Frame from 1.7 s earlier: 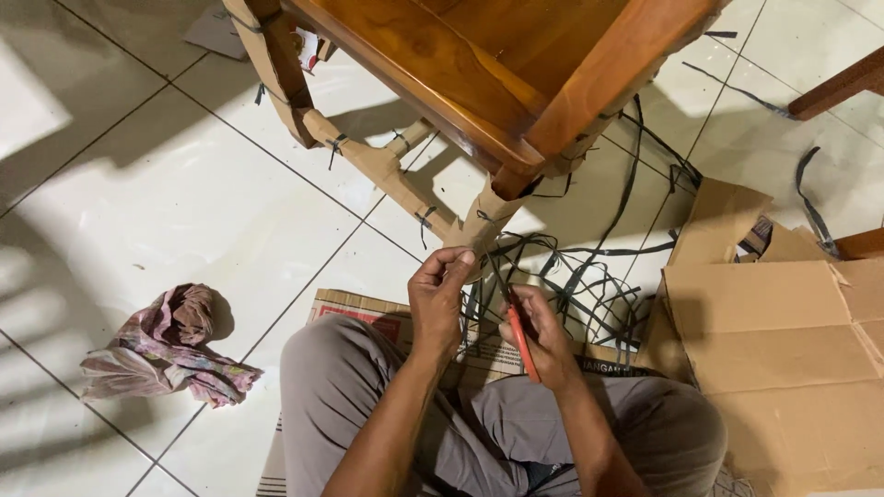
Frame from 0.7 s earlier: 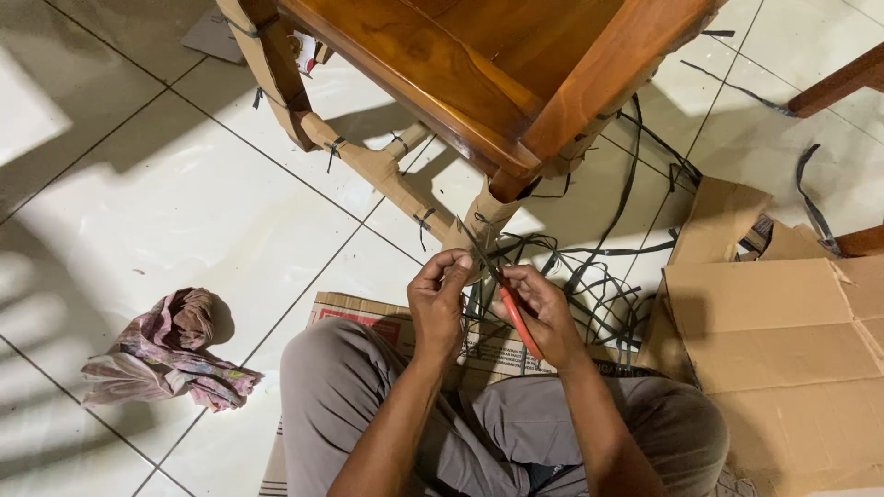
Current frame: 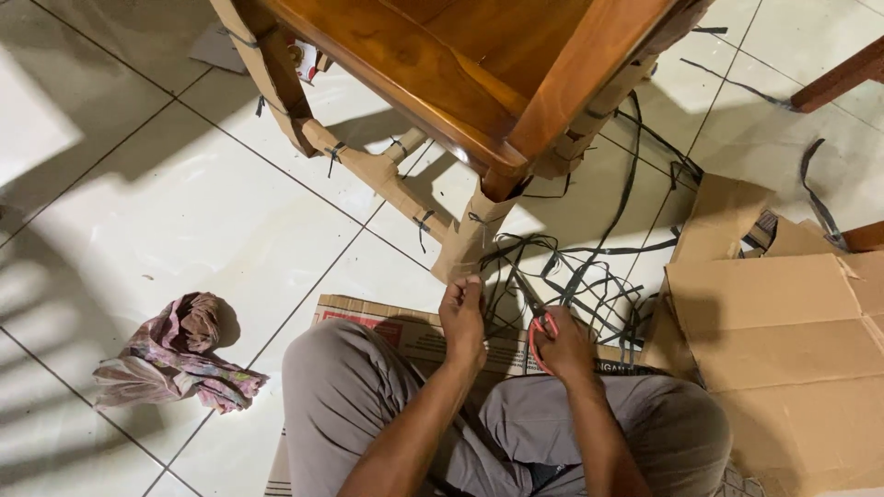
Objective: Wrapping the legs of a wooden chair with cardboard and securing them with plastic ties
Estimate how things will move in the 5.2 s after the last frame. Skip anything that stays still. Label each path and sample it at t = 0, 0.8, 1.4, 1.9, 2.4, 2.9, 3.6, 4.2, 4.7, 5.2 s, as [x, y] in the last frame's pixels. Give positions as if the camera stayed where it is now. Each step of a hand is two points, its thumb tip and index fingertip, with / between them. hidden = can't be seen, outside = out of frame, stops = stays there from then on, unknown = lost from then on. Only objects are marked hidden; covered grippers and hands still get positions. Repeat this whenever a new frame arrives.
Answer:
red-handled scissors: [537, 315] [538, 321] [540, 324] [543, 332] stops
black plastic tie strip: [474, 284] [494, 319] [505, 329] [519, 265] [492, 249] [494, 260] [492, 251] [479, 253] [479, 264] [476, 264]
left hand: [475, 279]/[477, 282] [485, 278]/[451, 263] [492, 236]/[467, 217] [492, 245]/[469, 223] [487, 252]/[461, 207] [473, 261]/[451, 201] [443, 212]/[458, 194] [442, 236]/[440, 217] [466, 257]/[461, 253] [463, 257]/[465, 255]
right hand: [538, 334]/[545, 317] [514, 320]/[504, 322] [514, 323]/[499, 332] [532, 257]/[526, 257] [489, 215]/[492, 226] [499, 235]/[500, 238] [505, 239]/[509, 231] [485, 235]/[484, 236] [498, 248]/[496, 247] [489, 288]/[476, 270]

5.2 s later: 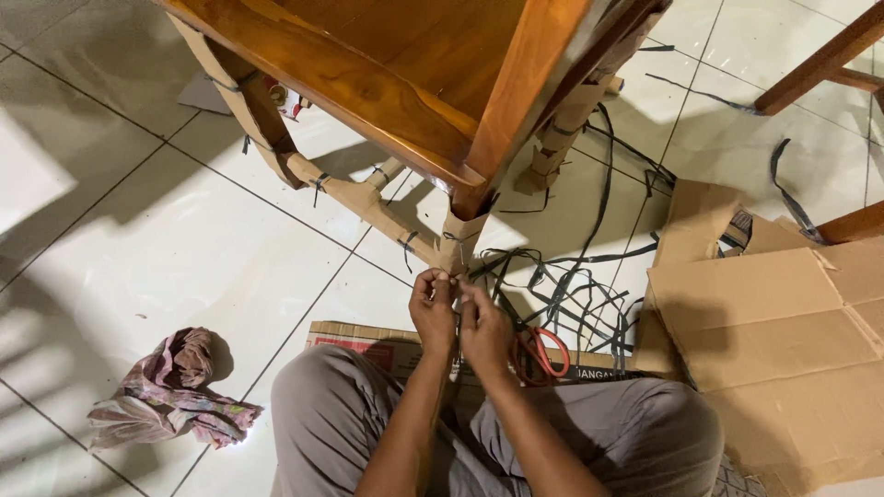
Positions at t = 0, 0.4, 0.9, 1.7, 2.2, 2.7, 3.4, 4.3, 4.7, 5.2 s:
black plastic tie strip: [456, 282] [453, 298] [457, 311] [456, 305] [456, 305] [454, 303] [454, 294] stops
left hand: [443, 276]/[446, 274] [446, 291]/[447, 290] [454, 307]/[456, 309] [448, 306]/[455, 305] [445, 300]/[451, 305] [448, 294]/[452, 299] [452, 297]/[451, 296] [447, 298]/[446, 296] [447, 297]/[447, 298] [446, 296]/[450, 306]
right hand: [469, 303]/[456, 287] [466, 325]/[453, 308] [465, 352]/[456, 338] [460, 294]/[456, 288] [471, 304]/[455, 294] [470, 323]/[458, 314] [465, 282]/[463, 276] [464, 294]/[470, 284] [471, 291]/[473, 283] [472, 280]/[461, 284]

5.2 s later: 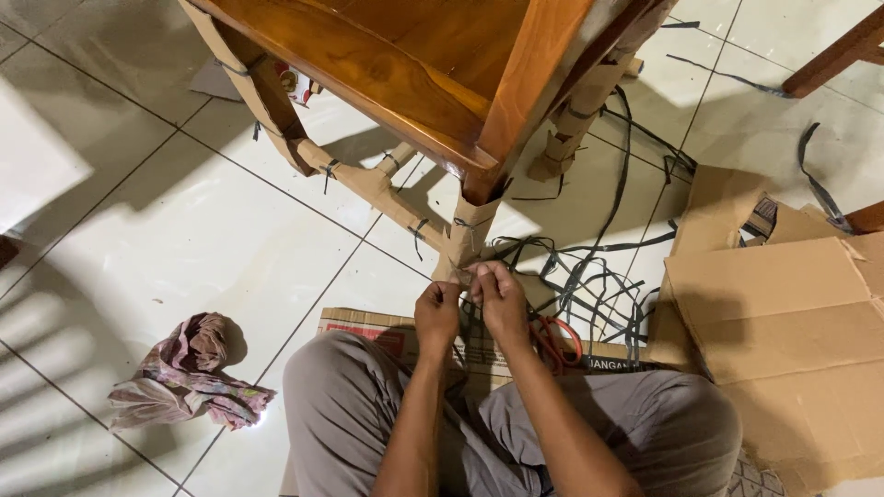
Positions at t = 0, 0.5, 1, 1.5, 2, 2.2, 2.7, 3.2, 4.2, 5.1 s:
black plastic tie strip: [466, 283] [461, 282] [457, 263] [453, 266] [452, 267] [455, 266] [455, 269] [457, 270] stops
left hand: [455, 283]/[459, 292] [430, 251]/[437, 264] [436, 225]/[438, 244] [432, 224]/[433, 242] [430, 225]/[433, 241] [429, 227]/[433, 243] [442, 264]/[445, 275] [449, 277]/[453, 260] [453, 287]/[452, 261] [456, 280]/[455, 265]
right hand: [481, 266]/[469, 270] [482, 269]/[478, 269] [458, 261]/[470, 282] [464, 266]/[473, 294] [462, 269]/[461, 288] [470, 269]/[461, 282] [470, 264]/[468, 274] [465, 263]/[470, 273] [473, 271]/[474, 283] [461, 276]/[454, 267]

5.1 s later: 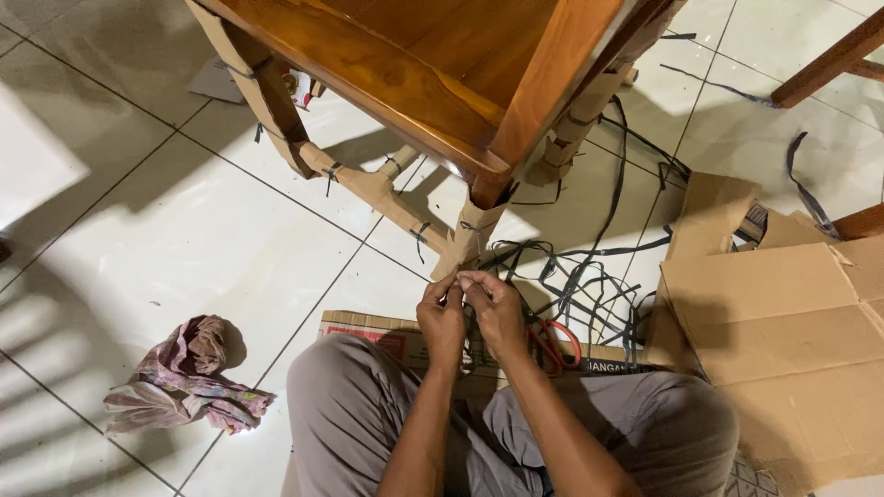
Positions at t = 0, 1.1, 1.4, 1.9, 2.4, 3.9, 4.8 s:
left hand: [459, 284]/[458, 269] [454, 276]/[459, 276] [455, 278]/[460, 276] [460, 278]/[461, 277] [455, 280]/[453, 277] [454, 282]/[451, 279] [444, 283]/[439, 277]
right hand: [464, 279]/[457, 270] [474, 274]/[475, 279] [467, 274]/[471, 269] stops

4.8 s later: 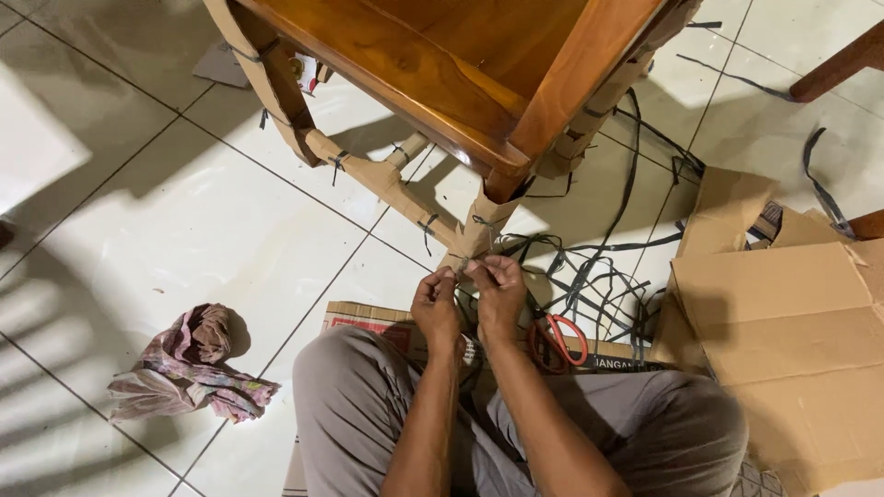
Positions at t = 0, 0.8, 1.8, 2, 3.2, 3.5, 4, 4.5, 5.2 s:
red-handled scissors: [551, 330] [551, 330] [551, 330] [551, 330] [544, 323] [546, 324] [536, 335] [512, 335] [512, 324]
black plastic tie strip: [461, 271] [462, 268] [475, 275] [476, 270] [469, 285] [466, 290] stops
left hand: [452, 276]/[447, 270] [442, 276]/[431, 273] [469, 276]/[470, 274] [471, 269]/[474, 267] [468, 293]/[471, 295] [466, 302]/[470, 305] stops
right hand: [468, 262]/[487, 259] [485, 257]/[497, 260] [481, 278]/[481, 276] [480, 279]/[477, 278] [546, 338]/[551, 323] [543, 337]/[556, 312] [531, 340]/[532, 313] [511, 344]/[507, 319] [512, 332]/[504, 310]

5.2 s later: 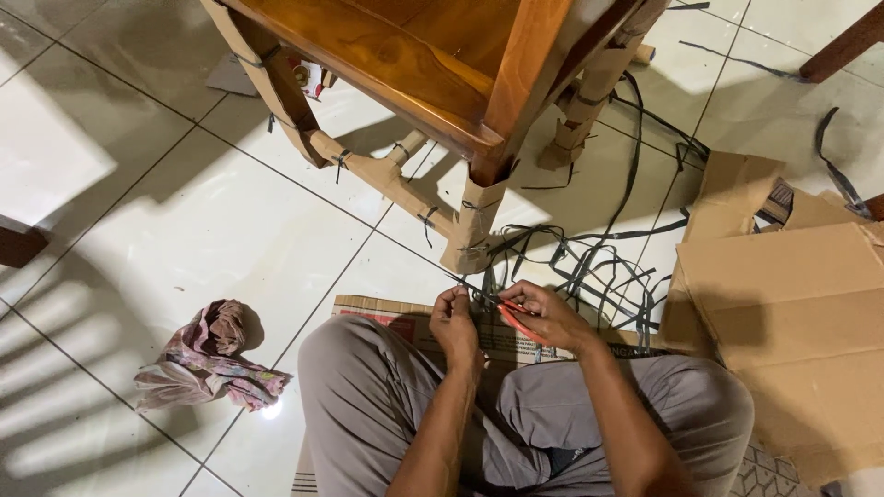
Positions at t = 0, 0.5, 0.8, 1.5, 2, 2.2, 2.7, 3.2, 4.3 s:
red-handled scissors: [507, 309] [535, 312] [562, 300] [557, 313] [557, 313] [557, 313] [557, 313] [557, 313] hidden
black plastic tie strip: [463, 286] [466, 289] [469, 290] [485, 317] [501, 320] [548, 335] [598, 327] [568, 290] [489, 253]
left hand: [465, 293]/[465, 290] [471, 298]/[472, 295] [478, 295]/[476, 293] [436, 294]/[472, 309] [385, 295]/[422, 303] [414, 281]/[431, 289] [485, 270]/[446, 249] [484, 250]/[465, 232] [490, 247]/[468, 228]
right hand: [508, 318]/[500, 297] [538, 324]/[535, 301] [561, 313]/[571, 300] [497, 336]/[489, 327] [551, 308]/[552, 314] [604, 298]/[602, 303] [627, 302]/[627, 303] [583, 295]/[579, 297] [488, 261]/[483, 237]

